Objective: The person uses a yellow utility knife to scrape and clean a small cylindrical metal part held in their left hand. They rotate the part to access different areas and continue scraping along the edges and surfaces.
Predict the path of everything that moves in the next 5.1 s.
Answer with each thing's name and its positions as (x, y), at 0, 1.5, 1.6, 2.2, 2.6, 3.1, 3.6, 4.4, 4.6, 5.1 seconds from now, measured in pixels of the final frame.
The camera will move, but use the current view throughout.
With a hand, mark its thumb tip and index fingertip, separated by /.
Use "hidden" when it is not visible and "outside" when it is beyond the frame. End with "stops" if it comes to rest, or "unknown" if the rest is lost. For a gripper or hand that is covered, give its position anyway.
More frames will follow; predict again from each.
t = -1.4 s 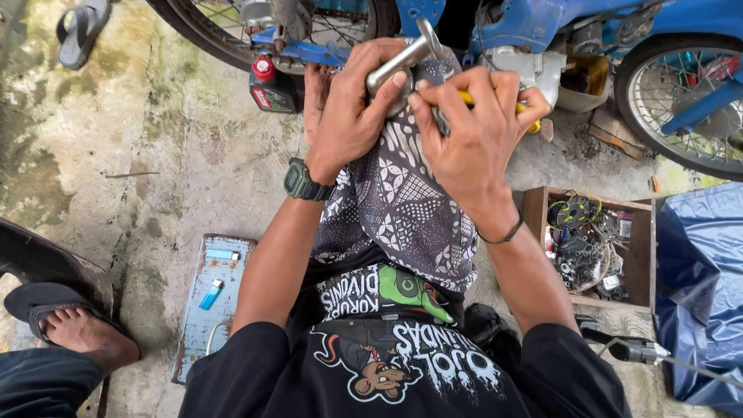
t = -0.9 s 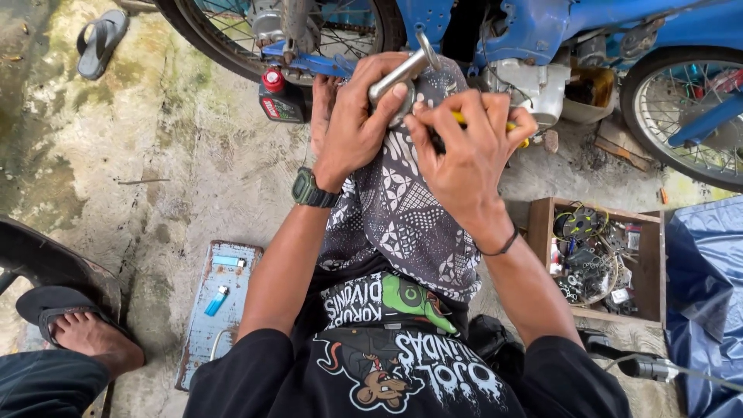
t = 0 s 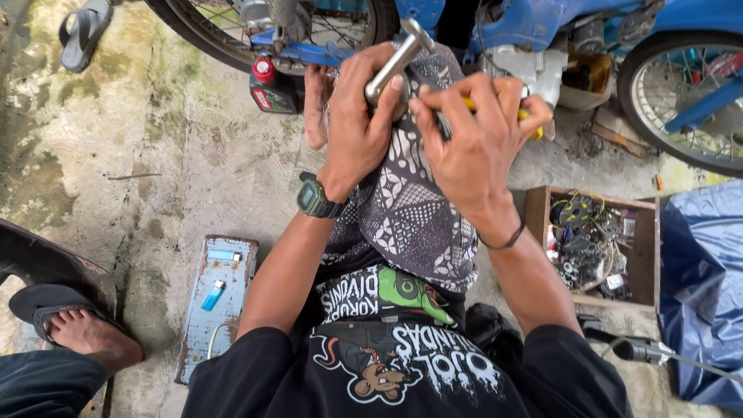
silver flanged metal pipe part: (395, 67) (378, 90) (383, 93) (400, 82) (382, 90) (403, 150) (399, 180) (378, 163) (368, 155) (359, 143)
yellow utility knife: (478, 107) (483, 120) (481, 132) (473, 159) (478, 165) (500, 120) (459, 128) (437, 132) (430, 122) (401, 111)
left hand: (398, 80)/(399, 62) (373, 102)/(402, 83) (371, 103)/(403, 83) (392, 102)/(422, 57) (379, 129)/(373, 49) (368, 221)/(383, 106) (368, 150)/(412, 109) (372, 144)/(379, 113) (367, 130)/(368, 108) (356, 118)/(355, 105)
right hand: (411, 101)/(435, 100) (478, 116)/(465, 103) (480, 132)/(464, 116) (506, 174)/(437, 136) (429, 151)/(442, 126) (467, 95)/(439, 92) (411, 127)/(397, 125) (415, 133)/(419, 123) (400, 122)/(406, 111) (366, 109)/(376, 102)

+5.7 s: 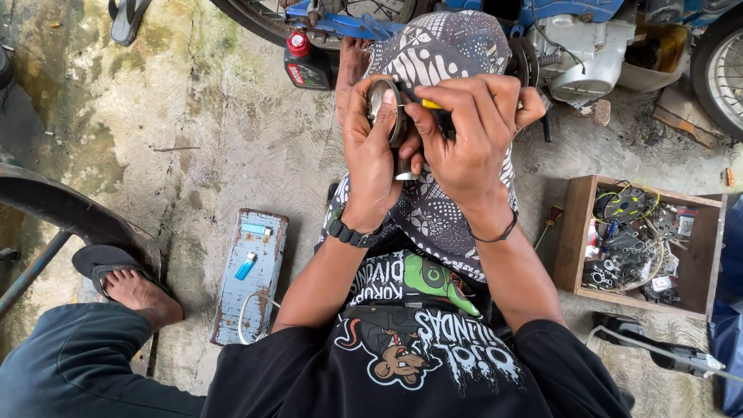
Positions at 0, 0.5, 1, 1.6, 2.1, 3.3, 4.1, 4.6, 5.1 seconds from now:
yellow utility knife: (453, 106) (459, 114) (462, 124) (468, 128) (467, 128) (471, 133) (468, 141) (450, 124) (448, 125)
left hand: (393, 95)/(391, 86) (397, 97)/(387, 88) (390, 94)/(388, 88) (391, 95)/(389, 84) (390, 93)/(387, 77) (390, 94)/(378, 68) (386, 95)/(380, 75) (388, 109)/(381, 82) (389, 99)/(348, 46)
right hand: (408, 107)/(419, 92) (410, 115)/(423, 103) (410, 126)/(419, 112) (413, 126)/(424, 111) (412, 127)/(423, 112) (412, 131)/(427, 117) (413, 139)/(424, 127) (430, 134)/(434, 104) (409, 124)/(410, 106)

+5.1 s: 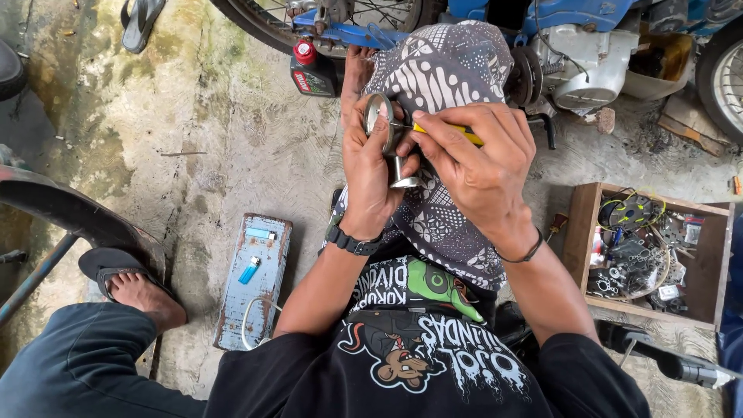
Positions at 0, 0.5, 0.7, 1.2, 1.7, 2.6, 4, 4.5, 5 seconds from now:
yellow utility knife: (453, 132) (456, 142) (449, 152) (450, 148) (447, 147) (447, 150) (445, 146) stops
left hand: (395, 106)/(355, 54) (387, 107)/(382, 101) (392, 101)/(356, 55) (392, 100)/(359, 55) (391, 98)/(357, 54) (391, 100)/(359, 57) (389, 102)/(356, 57) stops
right hand: (414, 131)/(415, 114) (416, 136)/(419, 124) (405, 152)/(413, 139) (408, 142)/(419, 142) (410, 144)/(421, 146) (411, 151)/(422, 151) (411, 147)/(426, 146) (413, 141)/(427, 137) (417, 133)/(431, 133)

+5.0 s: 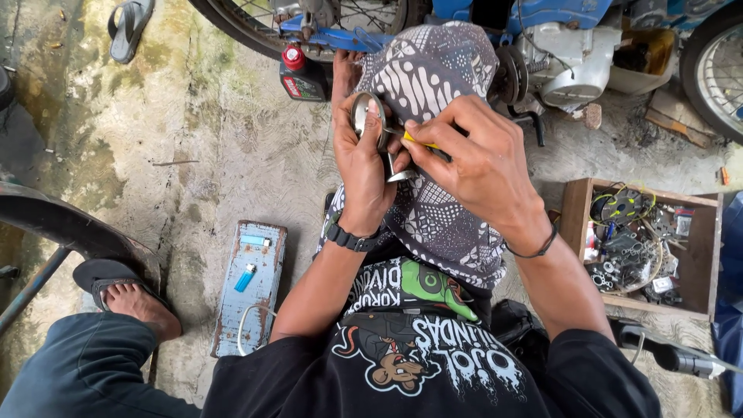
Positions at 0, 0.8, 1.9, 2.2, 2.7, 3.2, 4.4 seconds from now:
left hand: (378, 102)/(339, 56) (379, 98)/(363, 66) (384, 105)/(377, 98) (382, 102)/(379, 96) (384, 101)/(379, 96) (382, 101)/(379, 94) (373, 98)/(353, 62)

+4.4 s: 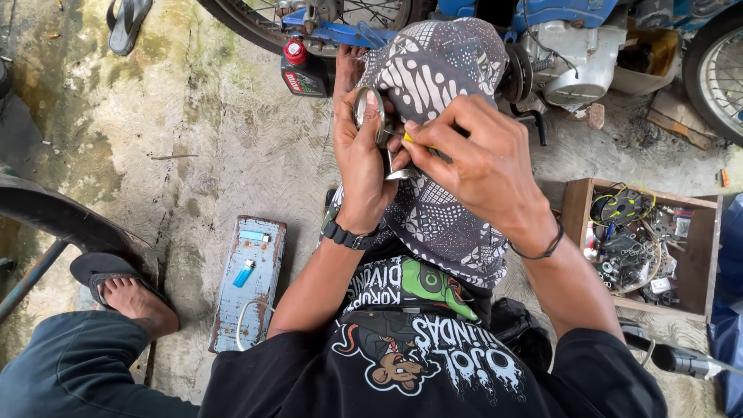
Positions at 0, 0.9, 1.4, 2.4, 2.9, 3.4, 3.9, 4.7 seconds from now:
yellow utility knife: (434, 142) (433, 146) (434, 144) (436, 130) (457, 105) (456, 113) (457, 108) (462, 99)
left hand: (377, 96)/(357, 59) (372, 94)/(347, 55) (371, 92)/(354, 55) (373, 96)/(368, 80) (373, 92)/(342, 48) (377, 113)/(369, 92) (375, 102)/(342, 55) (380, 105)/(371, 91)
right hand: (405, 135)/(419, 135) (404, 147)/(418, 147) (404, 145)/(418, 143) (413, 127)/(411, 115) (388, 112)/(408, 108) (387, 127)/(407, 117) (383, 119)/(400, 115) (393, 105)/(406, 105)

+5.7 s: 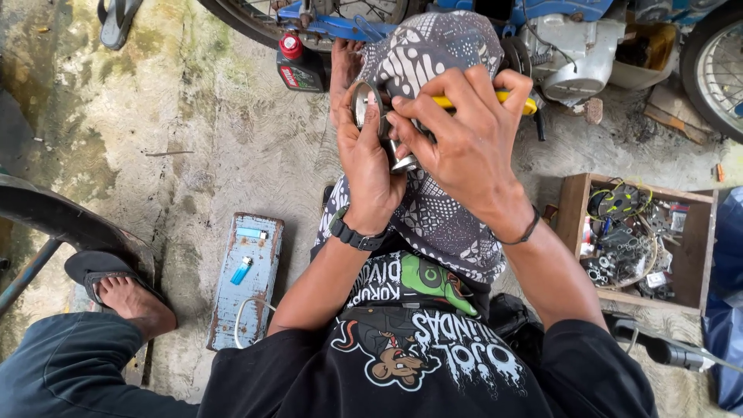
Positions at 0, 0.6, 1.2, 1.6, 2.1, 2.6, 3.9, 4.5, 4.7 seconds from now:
silver flanged metal pipe part: (382, 125) (380, 124) (381, 125) (380, 124) (382, 123) (382, 124) (385, 131) (390, 136) (397, 137)
yellow utility knife: (460, 101) (459, 111) (459, 113) (458, 115) (458, 113) (458, 114) (447, 114) (479, 149) (484, 144)
left hand: (372, 98)/(359, 75) (370, 97)/(340, 52) (369, 97)/(340, 54) (369, 96)/(339, 51) (372, 94)/(342, 56) (368, 95)/(344, 54) (378, 108)/(365, 88) (391, 134)/(345, 63) (401, 145)/(361, 75)
right hand: (385, 106)/(403, 109) (385, 113)/(404, 120) (388, 118)/(406, 121) (385, 122)/(405, 125) (385, 119)/(403, 122) (387, 122)/(405, 125) (410, 117)/(421, 106) (483, 108)/(490, 96) (512, 110)/(498, 103)

